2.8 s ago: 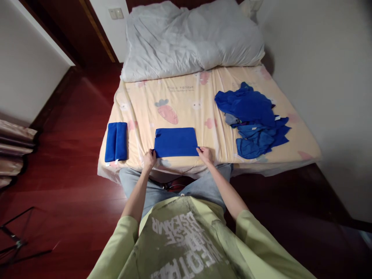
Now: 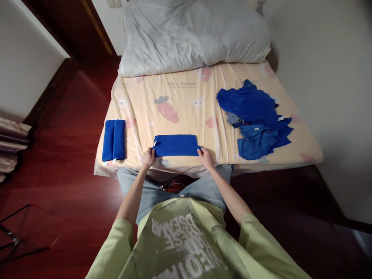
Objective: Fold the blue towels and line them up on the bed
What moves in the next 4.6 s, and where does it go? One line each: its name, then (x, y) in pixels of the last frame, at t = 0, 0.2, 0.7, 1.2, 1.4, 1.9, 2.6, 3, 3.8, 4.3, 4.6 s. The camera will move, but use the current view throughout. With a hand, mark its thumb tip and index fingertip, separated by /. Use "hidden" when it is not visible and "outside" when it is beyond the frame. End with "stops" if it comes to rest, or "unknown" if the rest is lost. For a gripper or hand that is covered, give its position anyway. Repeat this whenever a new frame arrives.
left hand: (154, 149)/(154, 152) (154, 149)/(154, 152) (154, 148)/(153, 149) (157, 155)/(161, 150) (159, 157)/(161, 147) (153, 154)/(158, 148) (153, 142)/(153, 146) (153, 140)/(153, 144) (154, 137)/(153, 138) (170, 145)/(170, 135) (160, 142)/(164, 136)
right hand: (198, 149)/(198, 153) (198, 149)/(198, 152) (198, 149)/(198, 152) (196, 156)/(189, 152) (195, 157)/(190, 149) (200, 153)/(192, 148) (196, 141)/(195, 139) (195, 139)/(196, 139) (196, 137)/(197, 136) (191, 146)/(186, 138) (197, 143)/(188, 137)

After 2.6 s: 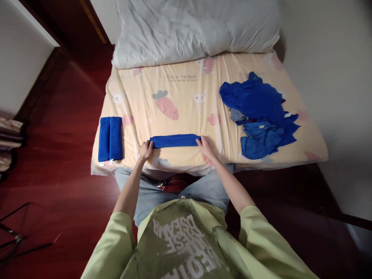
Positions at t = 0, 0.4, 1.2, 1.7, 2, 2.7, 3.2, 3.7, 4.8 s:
blue towel: (175, 141) (175, 141) (175, 139) (177, 139) (177, 139) (139, 144) (126, 143) (129, 140) (125, 138)
left hand: (152, 141)/(152, 146) (152, 139)/(152, 143) (153, 136)/(152, 137) (169, 145)/(170, 134) (159, 141)/(163, 134) (129, 120)/(137, 120) (125, 119)/(128, 119) (130, 121)/(130, 120) (143, 139)/(142, 130)
right hand: (197, 140)/(196, 138) (196, 138)/(197, 138) (197, 136)/(198, 135) (192, 145)/(186, 136) (198, 142)/(189, 135) (148, 163)/(144, 164) (126, 163)/(125, 165) (130, 160)/(126, 161) (148, 186)/(141, 179)

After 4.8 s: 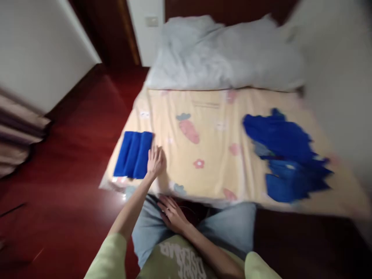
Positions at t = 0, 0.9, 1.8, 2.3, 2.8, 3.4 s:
blue towel: (283, 138) (283, 138) (283, 138) (284, 141) (218, 171) (213, 179)
left hand: (164, 158)/(164, 148) (219, 178)/(219, 168) (219, 184)/(216, 173) (216, 194)/(217, 187) (180, 230)/(173, 219) (171, 244)/(171, 239)
right hand: (162, 213)/(156, 203) (278, 184)/(282, 179) (319, 155)/(329, 151) (332, 156)/(324, 155) (171, 229)/(168, 233) (170, 246)/(175, 243)

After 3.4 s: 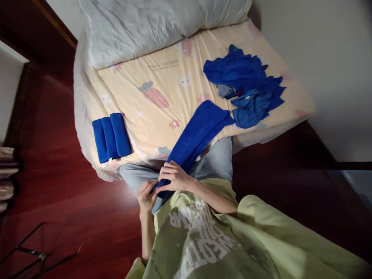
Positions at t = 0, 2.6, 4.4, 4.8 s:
blue towel: (195, 138) (157, 148) (183, 130) (178, 123)
left hand: (158, 185)/(159, 183) (19, 163)/(20, 173) (124, 121)/(124, 122) (125, 113)/(125, 114)
right hand: (158, 186)/(161, 183) (241, 121)/(249, 118) (224, 91)/(227, 96) (222, 91)/(222, 92)

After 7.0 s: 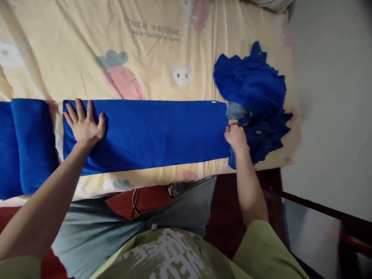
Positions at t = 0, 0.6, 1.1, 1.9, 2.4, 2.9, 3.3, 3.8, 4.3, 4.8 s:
blue towel: (152, 134) (151, 134) (153, 133) (159, 139) (159, 139) (160, 142) (162, 147) (161, 150) stops
left hand: (105, 115)/(90, 101) (101, 114)/(83, 99) (102, 116)/(85, 101) (95, 160)/(77, 146) (82, 190)/(80, 174) (69, 188)/(81, 179) (66, 199)/(79, 191) (147, 191)/(154, 185) (164, 183)/(169, 174) (161, 167)/(165, 164)
right hand: (223, 123)/(224, 122) (227, 105)/(227, 101) unknown

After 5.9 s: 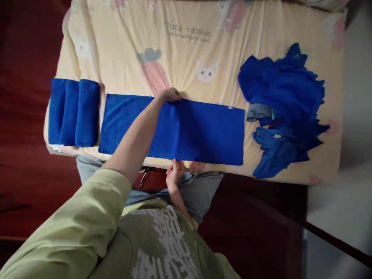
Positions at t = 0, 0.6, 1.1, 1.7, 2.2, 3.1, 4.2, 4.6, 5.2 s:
blue towel: (176, 129) (174, 129) (177, 129) outside hidden (130, 141) (154, 129) (154, 139) (154, 140)
left hand: (181, 100)/(179, 101) (183, 98)/(183, 97) (188, 82)/(187, 81) unknown
right hand: (175, 158)/(175, 167) (173, 158)/(171, 163) (185, 165)/(182, 172) unknown

